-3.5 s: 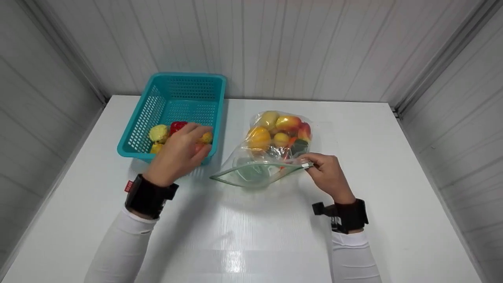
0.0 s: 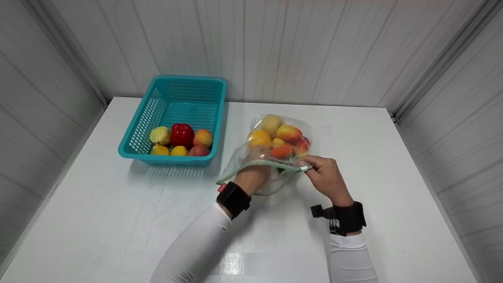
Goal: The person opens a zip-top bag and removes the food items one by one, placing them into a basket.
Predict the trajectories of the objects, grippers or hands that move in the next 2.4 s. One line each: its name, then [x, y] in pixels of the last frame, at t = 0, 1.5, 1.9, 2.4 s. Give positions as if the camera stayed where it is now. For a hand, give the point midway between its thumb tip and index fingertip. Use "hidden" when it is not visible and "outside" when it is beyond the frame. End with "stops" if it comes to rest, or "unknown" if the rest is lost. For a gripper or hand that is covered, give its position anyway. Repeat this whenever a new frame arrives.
orange carrot: hidden [244, 179] [226, 178] [192, 147]

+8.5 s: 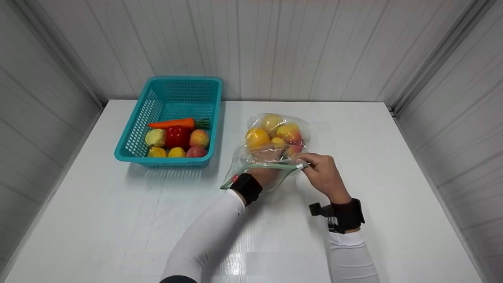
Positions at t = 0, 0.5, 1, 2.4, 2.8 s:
dark green avocado: hidden [275, 157] [268, 172] [220, 145] [205, 114]
left hand: [283, 150] [274, 157] [265, 168] [218, 145] [204, 116]

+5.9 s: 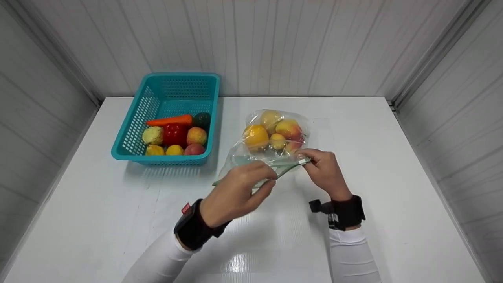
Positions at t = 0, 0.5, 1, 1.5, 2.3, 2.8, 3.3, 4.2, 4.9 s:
round orange: [255, 137] [255, 137] [255, 137] [254, 130] hidden hidden [266, 138] [268, 158] [254, 181]

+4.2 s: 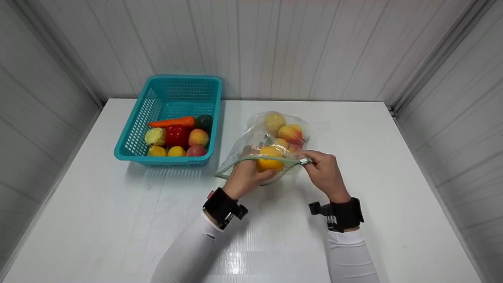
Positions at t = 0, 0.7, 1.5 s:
round orange: [270, 160] [256, 182] [213, 134]
left hand: [269, 158] [256, 179] [213, 135]

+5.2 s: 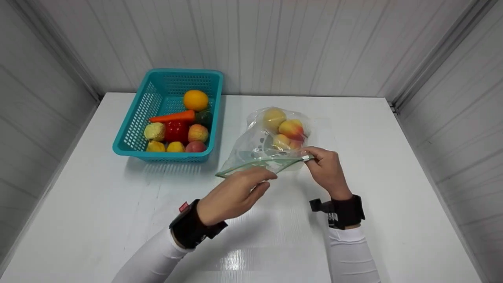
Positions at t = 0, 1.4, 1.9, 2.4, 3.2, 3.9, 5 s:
yellow pear with red blush: [291, 130] [291, 130] [291, 130] [292, 130] [280, 150] [268, 171] [225, 138]

